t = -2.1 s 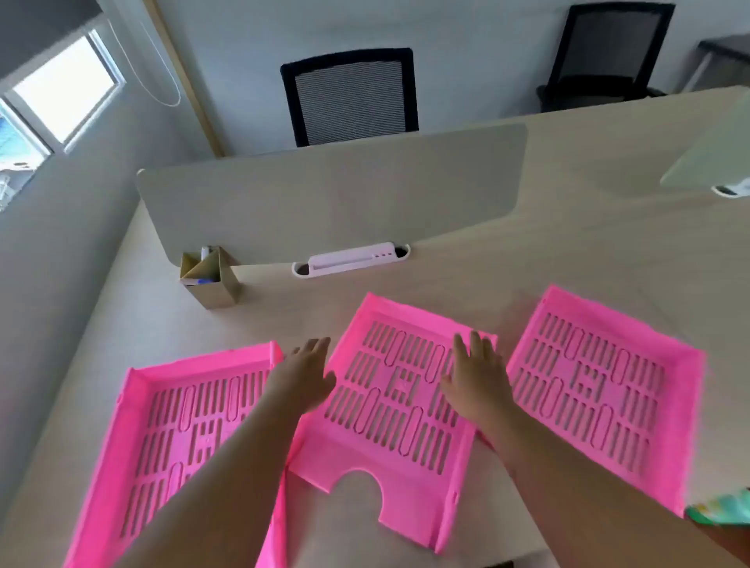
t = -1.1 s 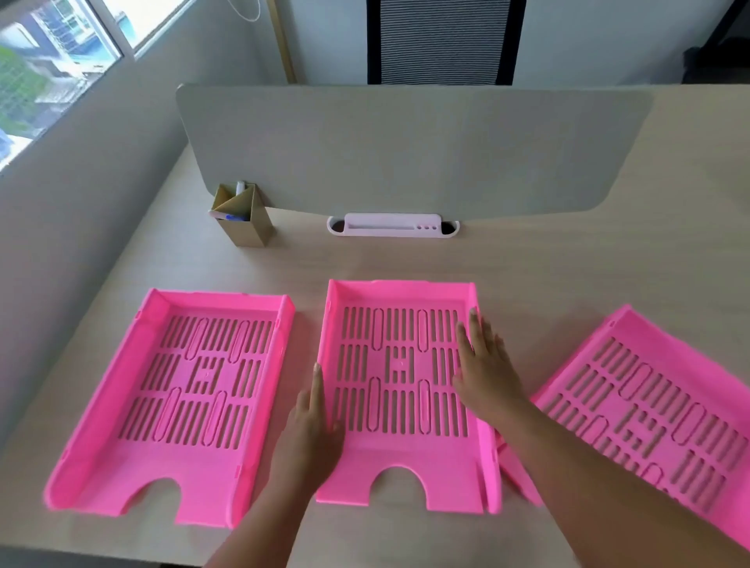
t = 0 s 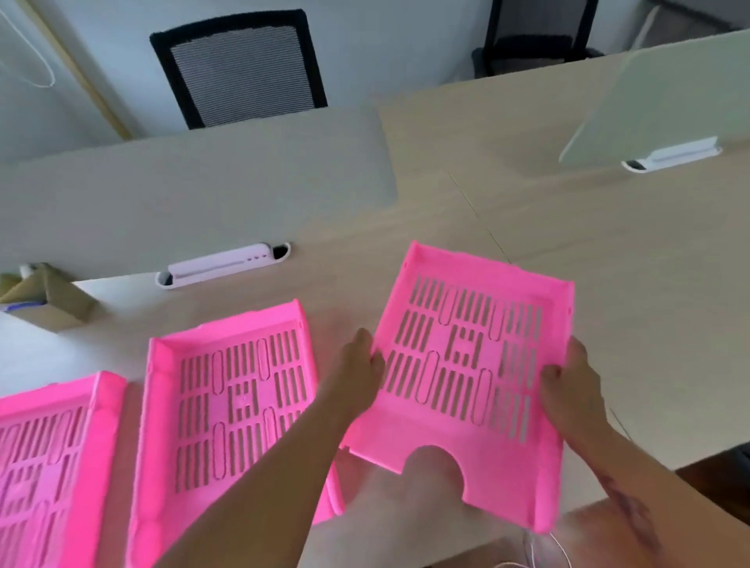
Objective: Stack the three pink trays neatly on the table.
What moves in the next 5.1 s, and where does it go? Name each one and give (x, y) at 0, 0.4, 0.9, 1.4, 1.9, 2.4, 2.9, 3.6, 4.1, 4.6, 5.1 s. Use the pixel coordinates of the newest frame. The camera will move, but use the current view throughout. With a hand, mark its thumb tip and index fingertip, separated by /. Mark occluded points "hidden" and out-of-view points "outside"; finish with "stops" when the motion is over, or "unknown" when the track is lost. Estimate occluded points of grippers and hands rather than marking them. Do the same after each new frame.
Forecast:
pink plastic letter tray: (459, 372) (273, 398) (216, 415) (216, 415) (217, 420) (205, 423) (220, 519) stops
pink plastic letter tray: (41, 480) (41, 480) (41, 480) (41, 480) (41, 480) (41, 480) (52, 495) (2, 449) (209, 359) (233, 375) (237, 361)
left hand: (376, 349)/(373, 358) (165, 403)/(164, 422) (110, 446)/(109, 465) (115, 452)/(115, 467) (120, 473)/(134, 482) (103, 474)/(123, 488) outside outside outside (45, 547)/(64, 532) (74, 551)/(96, 522)
right hand: (554, 372)/(555, 349) (357, 349)/(357, 319) (301, 360)/(305, 321) (300, 363)/(303, 320) (301, 390)/(305, 348) (275, 387)/(292, 344) outside/(15, 481) outside (253, 442)/(238, 395) (290, 450)/(285, 400) (297, 456)/(295, 411)

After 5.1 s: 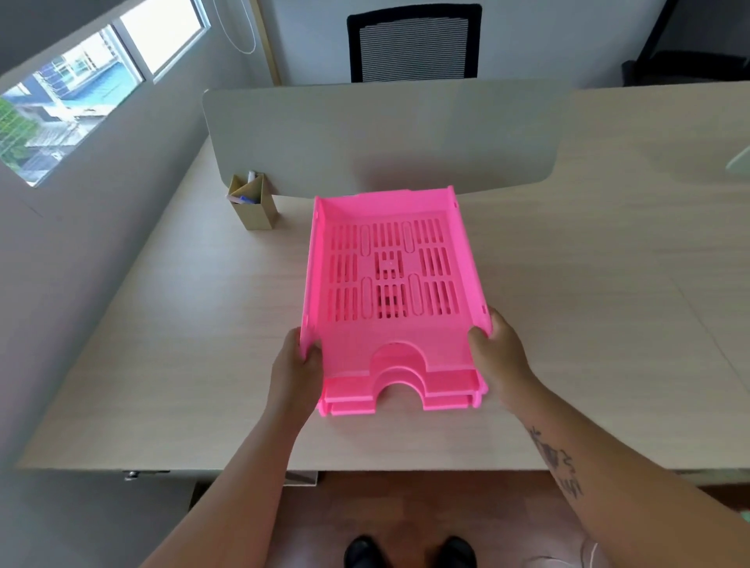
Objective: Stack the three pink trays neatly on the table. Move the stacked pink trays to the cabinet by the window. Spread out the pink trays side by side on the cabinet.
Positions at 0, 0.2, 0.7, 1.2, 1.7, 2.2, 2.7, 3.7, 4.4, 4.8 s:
pink plastic letter tray: (398, 384) (398, 384) (401, 384) (376, 345) (240, 404) outside hidden outside stops
pink plastic letter tray: (398, 369) (398, 369) (394, 364) (366, 322) (211, 422) hidden hidden hidden hidden hidden
pink plastic letter tray: (390, 279) (390, 277) (389, 275) (350, 234) (90, 332) hidden hidden hidden hidden hidden
left hand: (311, 351)/(322, 339) (320, 356)/(321, 336) (316, 344)/(326, 345) (263, 304)/(287, 313) outside/(63, 561) unknown
right hand: (475, 333)/(470, 305) (473, 338)/(471, 323) (456, 338)/(448, 344) (439, 277)/(423, 282) (278, 289)/(257, 307) unknown

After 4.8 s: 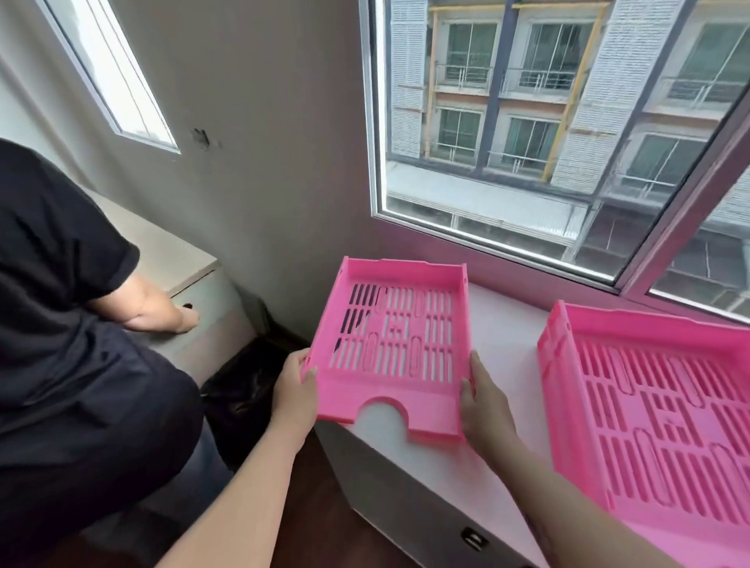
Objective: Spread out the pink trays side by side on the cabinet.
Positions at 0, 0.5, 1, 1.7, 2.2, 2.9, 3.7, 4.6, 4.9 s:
pink plastic letter tray: (557, 404) (557, 404) (557, 404) (557, 404) (557, 404) (557, 404) (606, 408) (592, 399) (596, 403)
pink plastic letter tray: (668, 427) (668, 427) (662, 443) (599, 391) (725, 452) outside outside outside outside
left hand: (311, 368)/(317, 352) (436, 330)/(426, 308) (582, 406)/(571, 381) (527, 330)/(543, 338) (645, 355)/(632, 362) outside outside/(707, 465) outside/(723, 456) outside/(702, 438)
right hand: (468, 377)/(475, 348) (550, 331)/(544, 316) outside outside/(728, 431) outside outside outside outside outside

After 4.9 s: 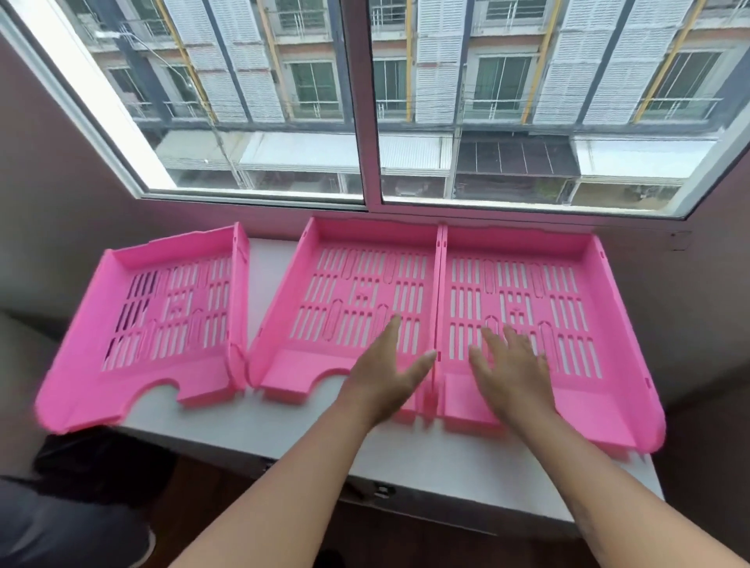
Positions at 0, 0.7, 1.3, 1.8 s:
pink plastic letter tray: (164, 322) (179, 311) (208, 293) (196, 295)
left hand: (438, 353)/(403, 309) (265, 341)/(242, 305) (272, 344)/(266, 299) (265, 354)/(252, 316)
right hand: (474, 345)/(484, 323) (316, 359)/(339, 326) (317, 360)/(345, 336) (414, 363)/(445, 328)

